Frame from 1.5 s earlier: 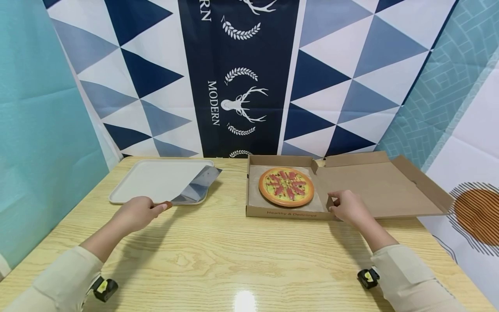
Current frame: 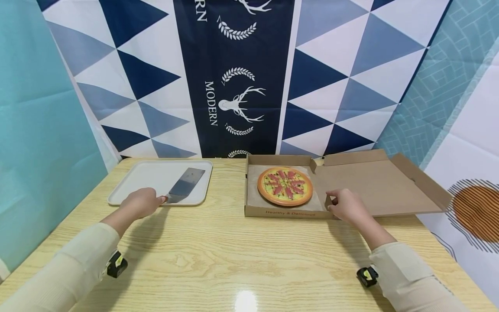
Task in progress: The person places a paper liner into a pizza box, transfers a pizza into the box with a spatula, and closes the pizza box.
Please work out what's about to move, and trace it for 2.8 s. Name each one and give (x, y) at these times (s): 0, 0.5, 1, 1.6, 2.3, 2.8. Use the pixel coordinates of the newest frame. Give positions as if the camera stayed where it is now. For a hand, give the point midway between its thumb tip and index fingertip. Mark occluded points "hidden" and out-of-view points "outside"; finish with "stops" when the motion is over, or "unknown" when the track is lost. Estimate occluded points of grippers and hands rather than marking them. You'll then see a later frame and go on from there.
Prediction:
metal spatula with wooden handle: (180, 191) (179, 191) (179, 189) (180, 187) (180, 186) (169, 189)
left hand: (167, 205) (171, 202) (174, 199) (175, 199) (177, 189) (208, 181)
right hand: (337, 201) (336, 201) (336, 201) (337, 200) (349, 196) (378, 189)

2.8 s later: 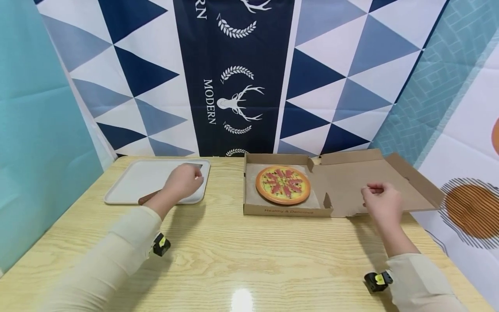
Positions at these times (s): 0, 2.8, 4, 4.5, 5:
left hand: (208, 180) (252, 176) (251, 181) (251, 184) (250, 187)

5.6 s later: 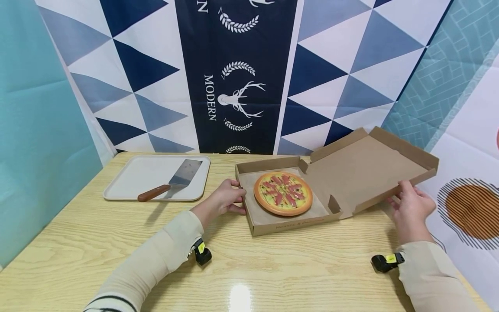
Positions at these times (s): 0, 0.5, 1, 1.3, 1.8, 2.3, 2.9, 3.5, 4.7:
left hand: (251, 189) (250, 191) (250, 194) (250, 194) (249, 193) (239, 173) (243, 168) (245, 171) (242, 176)
right hand: (410, 182) (409, 178) (407, 175) (404, 172) (403, 170) (401, 169) (402, 169) (398, 169) (388, 163)

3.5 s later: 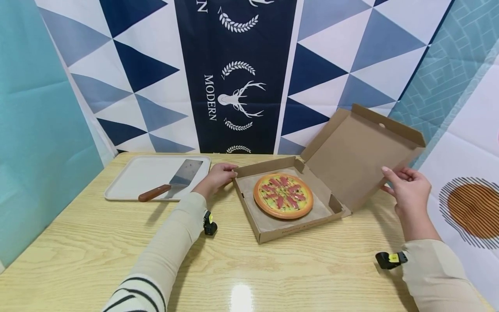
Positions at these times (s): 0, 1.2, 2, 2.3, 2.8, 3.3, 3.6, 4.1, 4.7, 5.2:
cardboard pizza box: (322, 179) (318, 177) (315, 177) (313, 177) (311, 176) (309, 175) (307, 175) (305, 175) (302, 175) (299, 174)
left hand: (246, 171) (243, 176) (240, 180) (239, 182) (237, 184) (236, 186) (236, 187) (234, 188) (233, 191) (232, 193)
right hand: (399, 168) (388, 163) (382, 160) (380, 159) (376, 157) (372, 155) (371, 153) (366, 152) (362, 150) (359, 148)

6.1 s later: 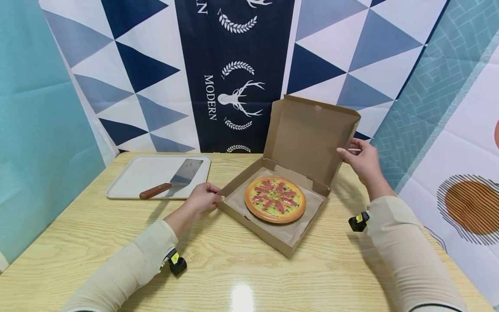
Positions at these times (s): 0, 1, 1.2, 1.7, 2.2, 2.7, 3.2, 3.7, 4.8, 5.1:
cardboard pizza box: (294, 172) (290, 171) (289, 171) (288, 171) (287, 171) (285, 171) (283, 171) stops
left hand: (230, 195) (229, 200) (229, 200) (229, 202) (229, 204) (230, 206) (232, 203) (239, 187) stops
right hand: (351, 144) (344, 142) (343, 141) (340, 139) (339, 137) (336, 135) (337, 136) (337, 136) (333, 137) (331, 137)

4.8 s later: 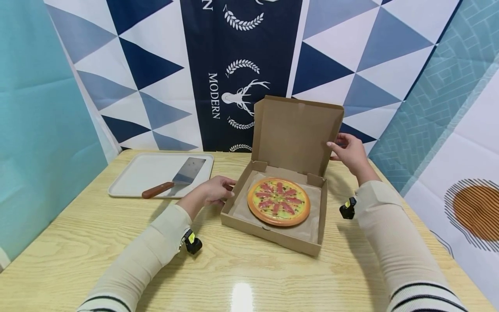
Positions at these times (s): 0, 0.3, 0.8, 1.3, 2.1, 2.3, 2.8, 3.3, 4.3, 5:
left hand: (245, 189) (245, 191) (245, 194) (246, 196) (246, 198) (246, 198) (244, 186) (243, 157) (244, 116) (250, 111)
right hand: (339, 138) (337, 138) (332, 137) (328, 137) (325, 138) (325, 139) (324, 140) (326, 140) (327, 137) (330, 128)

